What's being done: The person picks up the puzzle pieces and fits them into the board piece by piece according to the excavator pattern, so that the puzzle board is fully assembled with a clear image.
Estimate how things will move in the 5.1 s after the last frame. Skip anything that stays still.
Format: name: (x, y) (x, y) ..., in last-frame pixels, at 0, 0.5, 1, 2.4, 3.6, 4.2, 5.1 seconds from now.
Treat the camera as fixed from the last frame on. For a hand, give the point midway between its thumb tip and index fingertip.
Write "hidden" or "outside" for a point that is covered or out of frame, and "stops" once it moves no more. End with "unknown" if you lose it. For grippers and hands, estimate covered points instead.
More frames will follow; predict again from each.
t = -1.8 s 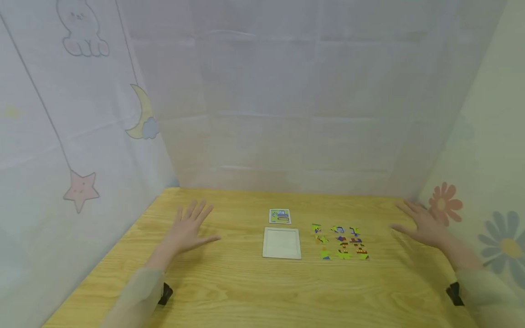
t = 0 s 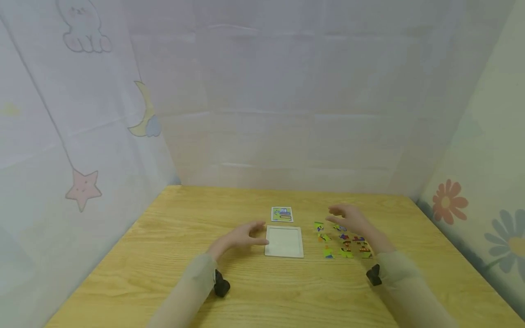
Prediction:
lime green corner puzzle piece with dark spot: (320, 228) (320, 228) (320, 228) (320, 225) (313, 220) (300, 224) (286, 229)
right hand: (321, 213) (315, 215) (314, 218) (316, 225) (309, 215) (297, 220) (283, 225)

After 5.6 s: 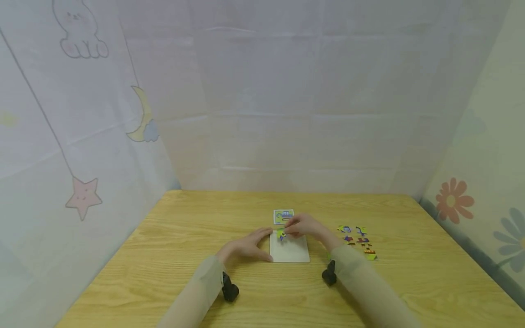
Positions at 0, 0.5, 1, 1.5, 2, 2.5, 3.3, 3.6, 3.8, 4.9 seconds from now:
right hand: (278, 230) (274, 233) (273, 234) (274, 234) (272, 233) (274, 230) (290, 218) (302, 217) (309, 218) (341, 219)

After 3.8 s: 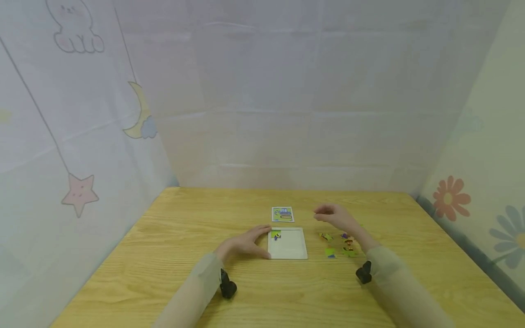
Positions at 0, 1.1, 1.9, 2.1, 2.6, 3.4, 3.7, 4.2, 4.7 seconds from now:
green puzzle piece with blue excavator cab window: (343, 226) (343, 226) (343, 227) (342, 227) (342, 226) (340, 220) (334, 220) (325, 220) (313, 220)
right hand: (308, 215) (339, 217) (336, 225) (336, 226) (336, 226) (336, 217) (332, 216) (324, 217) (311, 219)

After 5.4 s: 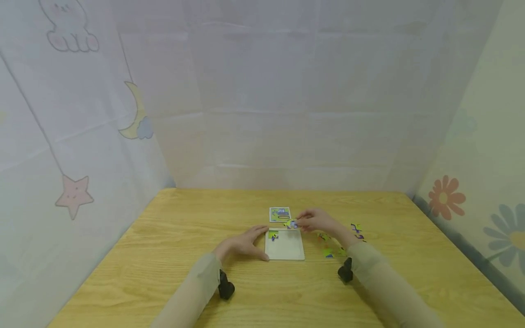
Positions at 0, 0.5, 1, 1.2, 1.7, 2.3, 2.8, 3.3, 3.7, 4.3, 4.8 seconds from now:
green puzzle piece with blue excavator cab window: (292, 224) (284, 230) (282, 234) stops
right hand: (289, 222) (281, 227) (279, 230) (279, 232) (279, 232) (277, 233) (276, 235) (278, 232) (283, 227) (298, 219) (315, 215)

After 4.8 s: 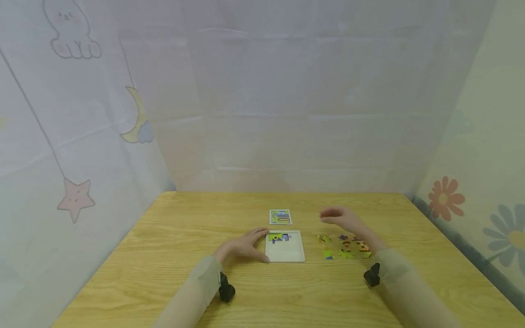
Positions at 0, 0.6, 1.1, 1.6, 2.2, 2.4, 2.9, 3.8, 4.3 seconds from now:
green corner puzzle piece with purple stripe: (356, 229) (356, 229) (356, 229) (356, 229) (357, 229) (357, 229) (356, 228) (335, 219) (320, 221)
right hand: (314, 217) (332, 216) (344, 216) (347, 219) (348, 228) (349, 229) (350, 227) (330, 215) (316, 216)

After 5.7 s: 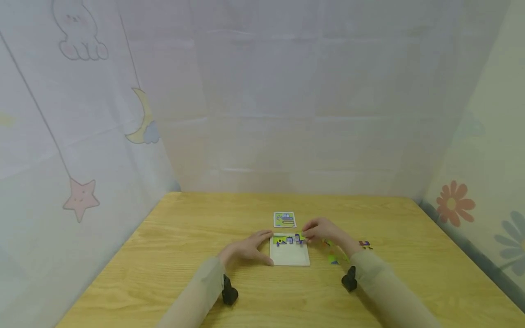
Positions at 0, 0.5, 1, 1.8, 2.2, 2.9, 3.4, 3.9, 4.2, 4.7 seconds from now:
right hand: (296, 233) (293, 235) (293, 236) (292, 232) (297, 224) (309, 225) (315, 228) (321, 233) (321, 236) (322, 241)

